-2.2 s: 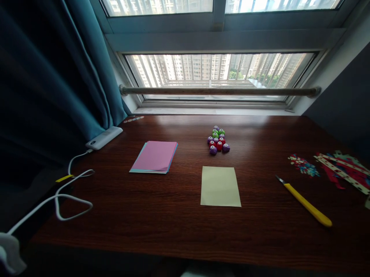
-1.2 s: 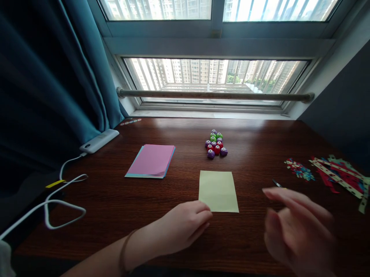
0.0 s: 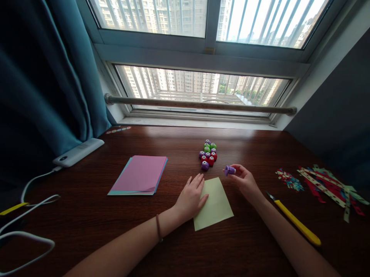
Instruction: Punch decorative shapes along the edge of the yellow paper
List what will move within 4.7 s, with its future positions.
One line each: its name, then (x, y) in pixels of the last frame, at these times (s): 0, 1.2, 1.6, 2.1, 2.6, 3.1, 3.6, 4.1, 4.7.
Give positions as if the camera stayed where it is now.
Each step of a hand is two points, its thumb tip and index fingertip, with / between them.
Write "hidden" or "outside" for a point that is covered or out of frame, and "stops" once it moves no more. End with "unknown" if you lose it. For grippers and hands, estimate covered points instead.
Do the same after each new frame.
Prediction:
purple craft punch: (230, 170) (227, 180) (227, 180) (226, 180) (226, 179) (225, 182) stops
right hand: (228, 174)/(230, 168) (227, 181)/(227, 176) (227, 181)/(227, 177) (227, 181)/(226, 175) (227, 181)/(226, 175) (226, 183)/(224, 176) (225, 185)/(223, 178) stops

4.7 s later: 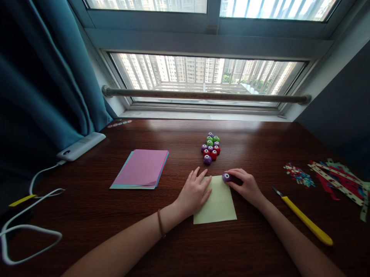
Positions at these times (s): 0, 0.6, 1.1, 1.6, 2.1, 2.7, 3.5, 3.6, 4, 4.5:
purple craft punch: (226, 178) (229, 180) (229, 179) hidden hidden (228, 179) (242, 160) (246, 158) (251, 154) (254, 157)
left hand: (210, 190)/(212, 178) (226, 194)/(230, 172) (228, 191)/(232, 174) (227, 189)/(230, 175) (226, 190)/(230, 175) (223, 190)/(230, 172) (221, 193)/(227, 169) stops
right hand: (228, 181)/(225, 173) (237, 171)/(235, 163) (237, 165)/(233, 160) (227, 155)/(227, 150) (227, 158)/(226, 153) (231, 167)/(228, 163) (241, 163)/(241, 158) (245, 161)/(246, 156) (254, 155)/(249, 153) (253, 158)/(257, 155)

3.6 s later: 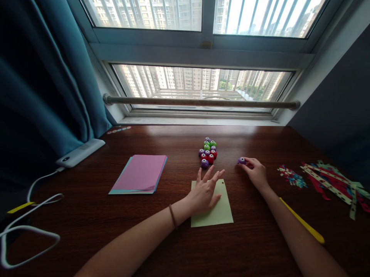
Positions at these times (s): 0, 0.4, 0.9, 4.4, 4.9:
purple craft punch: (242, 162) (246, 157) (249, 160) stops
right hand: (240, 164)/(242, 159) (248, 158)/(245, 157) (248, 161)/(252, 158) unknown

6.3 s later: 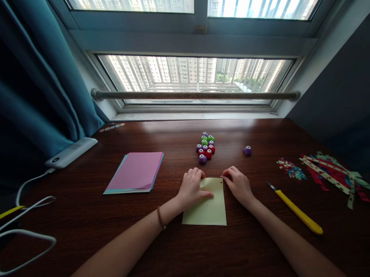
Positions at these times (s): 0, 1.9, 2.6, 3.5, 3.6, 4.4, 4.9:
purple craft punch: (202, 159) (202, 159) (202, 159) (202, 161) (203, 160) (227, 175) (227, 177)
left hand: (214, 196)/(204, 181) (213, 194)/(204, 181) (212, 193)/(204, 180) (213, 194)/(204, 181) (212, 194)/(204, 181) (212, 188)/(205, 180) (213, 188)/(205, 180)
right hand: (224, 176)/(224, 178) (277, 161)/(277, 163) (253, 163)/(251, 162) (205, 161)/(200, 156) (206, 162)/(202, 156) (227, 180)/(229, 173) (226, 182)/(228, 175)

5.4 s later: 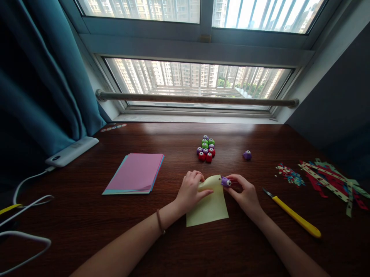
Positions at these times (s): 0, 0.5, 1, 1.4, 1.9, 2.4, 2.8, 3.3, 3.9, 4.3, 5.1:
left hand: (212, 192)/(205, 183) (212, 191)/(204, 182) (212, 192)/(204, 183) (212, 192)/(204, 182) (211, 190)/(204, 182) (211, 191)/(204, 182) (212, 192)/(204, 182) (212, 191)/(204, 182) (213, 193)/(204, 183) (214, 194)/(210, 177) (214, 194)/(212, 180)

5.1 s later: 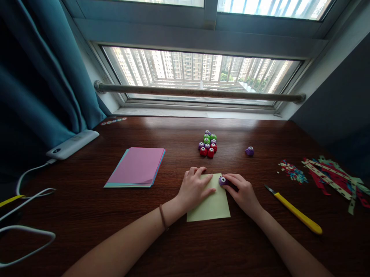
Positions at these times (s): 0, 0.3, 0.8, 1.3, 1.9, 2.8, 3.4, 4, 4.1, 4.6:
left hand: (215, 189)/(213, 176) (215, 189)/(213, 175) (221, 198)/(224, 178) (224, 200)/(224, 179) (221, 197)/(225, 179) (222, 200)/(223, 181) stops
right hand: (225, 184)/(223, 177) (225, 185)/(223, 176) (225, 185)/(224, 174) (228, 185)/(224, 175) (227, 187)/(225, 172) (223, 162)/(220, 155) (223, 163)/(220, 158) stops

